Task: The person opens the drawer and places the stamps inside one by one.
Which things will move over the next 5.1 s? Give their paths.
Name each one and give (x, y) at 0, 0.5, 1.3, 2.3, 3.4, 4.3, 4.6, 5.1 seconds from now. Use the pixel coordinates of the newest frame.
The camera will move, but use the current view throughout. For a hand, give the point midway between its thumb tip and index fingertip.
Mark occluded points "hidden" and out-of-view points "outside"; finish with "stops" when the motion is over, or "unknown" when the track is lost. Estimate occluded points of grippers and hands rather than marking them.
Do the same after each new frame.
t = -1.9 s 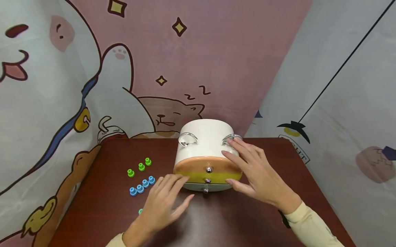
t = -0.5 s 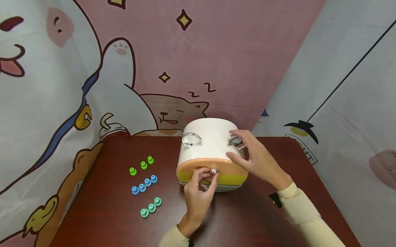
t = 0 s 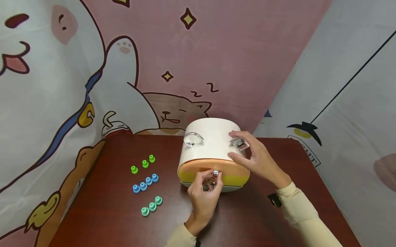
orange drawer: (214, 167) (216, 177) (217, 188) stops
teal stamp: (145, 211) (145, 211) (145, 211) hidden (143, 213) (146, 199) (157, 188) (180, 176)
left hand: (222, 173) (223, 193) (223, 216) (166, 207) (148, 211) (149, 199) (160, 190) (183, 176)

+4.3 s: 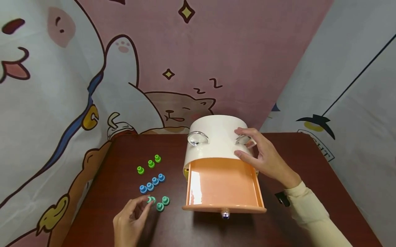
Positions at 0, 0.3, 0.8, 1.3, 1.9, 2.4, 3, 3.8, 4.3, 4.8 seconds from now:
teal stamp: (152, 200) (162, 190) (185, 177) (197, 173) (203, 176) stops
left hand: (155, 201) (165, 192) (187, 178) (202, 173) (210, 177) (189, 176) (169, 189) (164, 208) (163, 209) (161, 204)

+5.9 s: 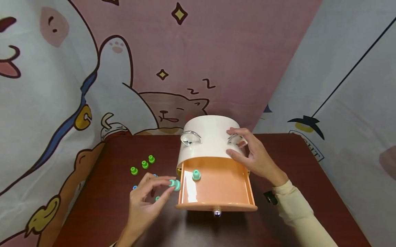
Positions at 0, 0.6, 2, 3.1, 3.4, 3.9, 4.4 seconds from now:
teal stamp: (175, 185) (199, 184) (213, 183) stops
left hand: (177, 187) (201, 187) (219, 187) (169, 180) (160, 185) (162, 201) (164, 205)

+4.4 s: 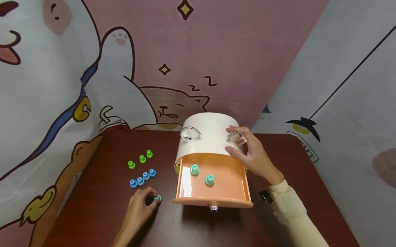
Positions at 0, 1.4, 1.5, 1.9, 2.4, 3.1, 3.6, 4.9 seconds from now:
teal stamp: (158, 198) (187, 171) (194, 169) (213, 166) (223, 169) stops
left hand: (162, 200) (187, 172) (194, 171) (214, 168) (226, 171) (229, 172) (222, 169) (206, 209)

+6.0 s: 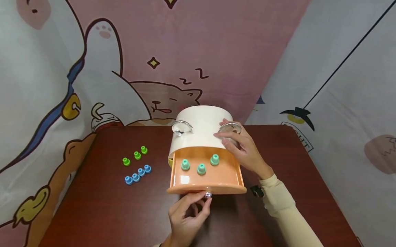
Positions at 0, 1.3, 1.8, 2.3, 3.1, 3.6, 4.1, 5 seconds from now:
orange drawer: (207, 172) (203, 155) stops
yellow drawer: (170, 163) (170, 163) (170, 163) (202, 168) (204, 174) (204, 180) (205, 184) (205, 184)
left hand: (212, 199) (209, 162) (207, 171) (210, 170) (211, 189) (210, 203) (210, 211) (130, 179)
right hand: (225, 139) (220, 148) stops

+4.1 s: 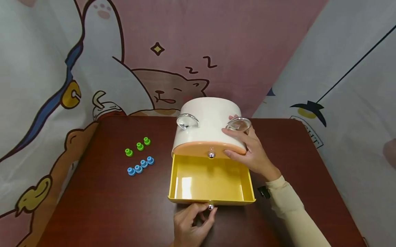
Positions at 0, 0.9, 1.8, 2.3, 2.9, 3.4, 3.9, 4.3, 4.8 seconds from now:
blue stamp: (131, 171) (131, 171) (132, 175) (135, 176) (155, 168) (191, 172) stops
left hand: (216, 211) (133, 173) (135, 173) (137, 175) (155, 169) (196, 174) (198, 173) (190, 169) (148, 163)

